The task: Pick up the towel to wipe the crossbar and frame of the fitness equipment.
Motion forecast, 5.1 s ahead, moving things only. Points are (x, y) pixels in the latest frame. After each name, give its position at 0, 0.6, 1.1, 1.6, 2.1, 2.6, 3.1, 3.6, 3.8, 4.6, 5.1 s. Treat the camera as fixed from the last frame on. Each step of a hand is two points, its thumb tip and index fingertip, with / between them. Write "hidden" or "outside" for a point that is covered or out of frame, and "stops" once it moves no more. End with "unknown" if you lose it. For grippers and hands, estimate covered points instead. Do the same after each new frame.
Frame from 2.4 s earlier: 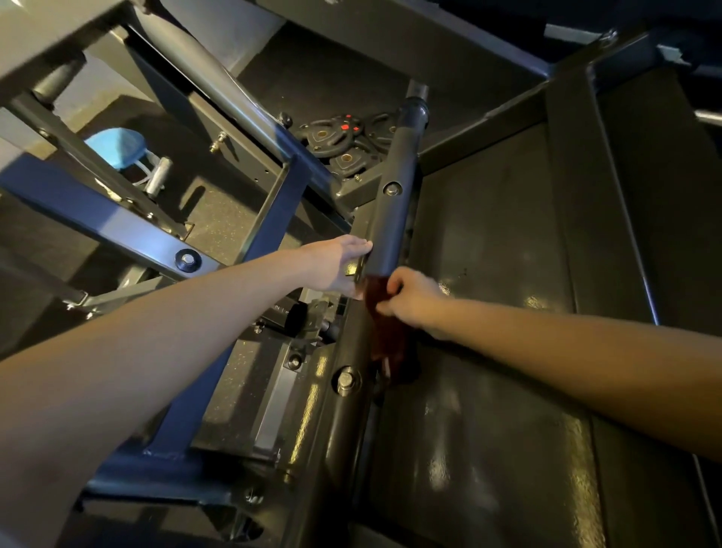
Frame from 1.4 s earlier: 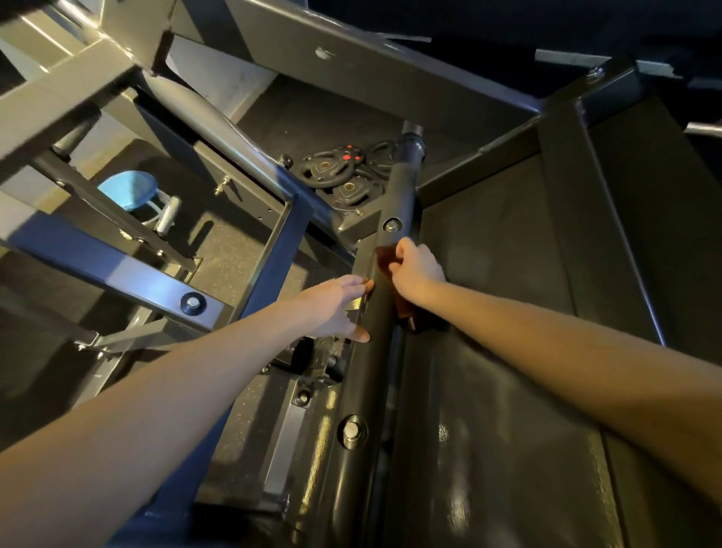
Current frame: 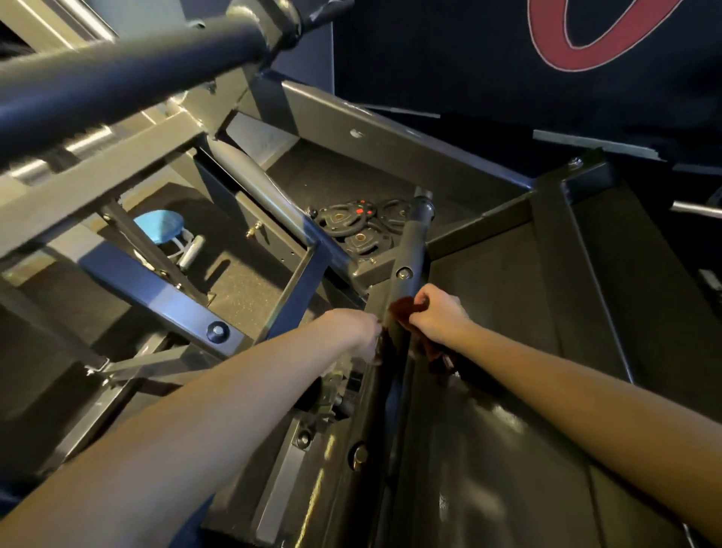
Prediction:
dark red towel: (413, 322) (312, 479) hidden hidden hidden hidden hidden hidden hidden hidden hidden
left hand: (377, 356)/(375, 331) (121, 529)/(137, 484) unknown
right hand: (409, 314)/(411, 305) (283, 438)/(266, 400) unknown

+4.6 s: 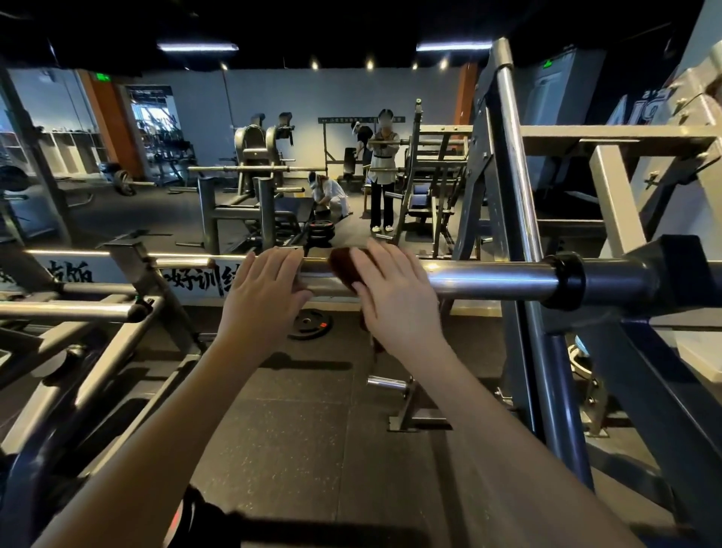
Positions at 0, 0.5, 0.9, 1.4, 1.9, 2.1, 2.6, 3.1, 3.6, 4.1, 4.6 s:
dark red towel: (350, 269) (354, 273) (335, 281) (316, 279) (330, 267) (367, 266) (313, 267) (273, 265) (281, 271) (289, 272) (333, 272)
left hand: (308, 296)/(299, 256) (309, 297)/(296, 258) (307, 298)/(294, 258) (307, 290)/(297, 256) (309, 298)/(298, 257) (310, 297)/(298, 253) (259, 280)/(275, 263) (267, 272)/(271, 248) (260, 284)/(255, 247) (259, 283)/(259, 243) (262, 277)/(261, 246)
right hand: (362, 281)/(361, 250) (371, 288)/(366, 254) (345, 289)/(345, 255) (329, 281)/(328, 254) (339, 273)/(345, 253) (372, 278)/(381, 252) (315, 285)/(323, 249) (279, 273)/(285, 247) (291, 286)/(291, 251) (298, 283)/(302, 252) (344, 293)/(345, 259)

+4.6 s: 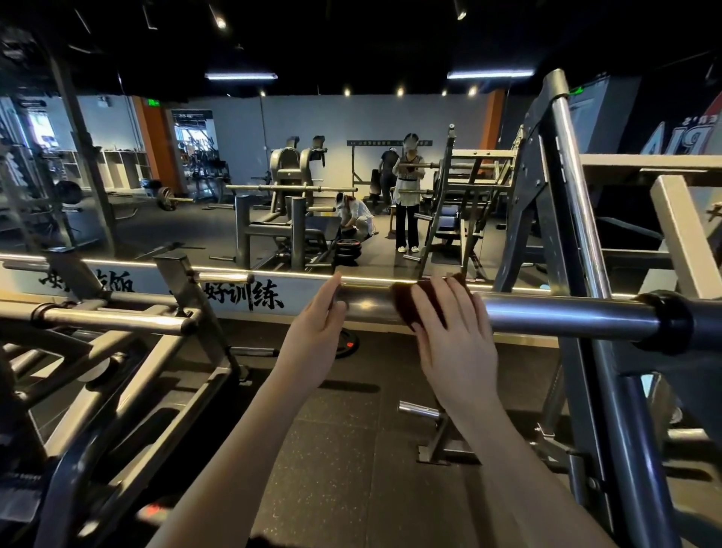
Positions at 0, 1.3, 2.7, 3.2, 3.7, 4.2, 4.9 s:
dark red towel: (412, 301) (383, 296) (513, 317) (576, 333) (574, 326) outside (640, 538)
left hand: (341, 303)/(339, 271) (346, 307)/(340, 277) (454, 325)/(449, 284) (451, 323)/(446, 288) (467, 324)/(462, 283) (585, 488)/(599, 455) (634, 474)/(653, 438)
right hand: (422, 323)/(424, 288) (396, 313)/(395, 279) (529, 333)/(528, 291) (592, 331)/(591, 290) (590, 348)/(588, 299) outside/(647, 528) outside/(674, 518)

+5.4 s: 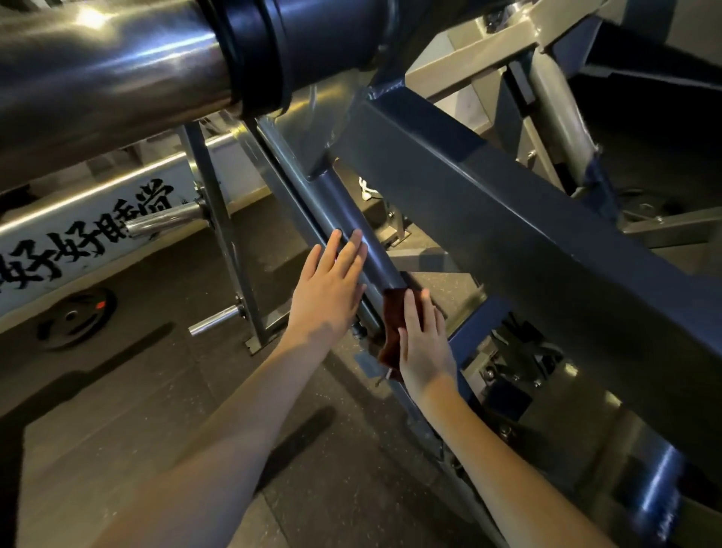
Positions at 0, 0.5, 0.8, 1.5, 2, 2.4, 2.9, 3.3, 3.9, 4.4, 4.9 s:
dark red towel: (395, 323) (383, 308) (395, 330) (413, 350) (423, 370) (419, 360) (429, 388) (432, 380) (405, 349) (404, 346) (411, 355)
right hand: (400, 328)/(413, 286) (379, 319)/(391, 273) (400, 339)/(408, 297) (415, 352)/(423, 315) (431, 380)/(432, 347) (417, 392)/(428, 341) (430, 369)/(439, 352) (433, 374)/(439, 354) (413, 343)/(417, 331) (411, 344)/(416, 328) (416, 347)/(418, 328)

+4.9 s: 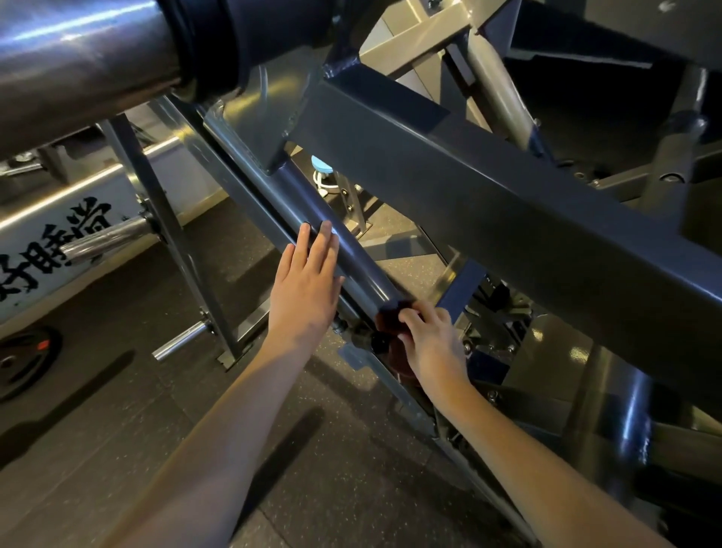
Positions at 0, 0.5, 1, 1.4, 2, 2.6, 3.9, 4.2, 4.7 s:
dark red towel: (395, 339) (384, 324) (360, 293) (365, 298) (353, 447) hidden hidden hidden hidden
left hand: (341, 272)/(333, 226) (341, 270)/(332, 226) (339, 272)/(332, 228) (340, 269)/(330, 231) outside/(183, 439) unknown
right hand: (399, 331)/(398, 312) (394, 320)/(389, 305) (369, 289)/(363, 273) (372, 285)/(367, 267) (362, 413)/(354, 363) unknown

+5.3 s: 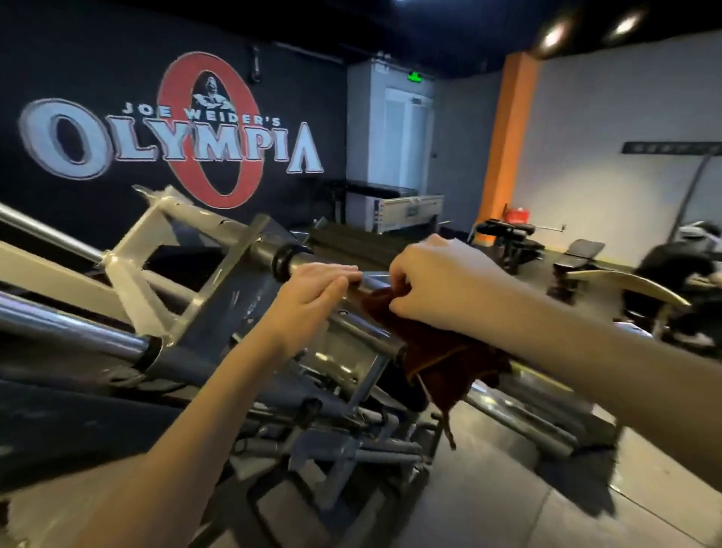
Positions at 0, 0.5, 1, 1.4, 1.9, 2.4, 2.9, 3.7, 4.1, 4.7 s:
dark red towel: (434, 345) (354, 286) (331, 279) (344, 289) (341, 282) (325, 279) (329, 278) (348, 287) (342, 286) (356, 290)
left hand: (344, 279)/(364, 272) (319, 269)/(333, 250) (297, 274)/(312, 249) (288, 262)/(303, 240) (279, 256)/(289, 230) (278, 256)/(289, 230) (279, 257)/(289, 230) (279, 258)/(291, 231) stops
right hand: (391, 295)/(395, 295) (353, 319)/(373, 271) (337, 316)/(351, 271) (347, 290)/(377, 281) (338, 294)/(359, 269) (325, 285)/(344, 264) (328, 293)/(343, 262) (355, 310)/(362, 269) (349, 314)/(354, 265) (357, 307)/(372, 273)

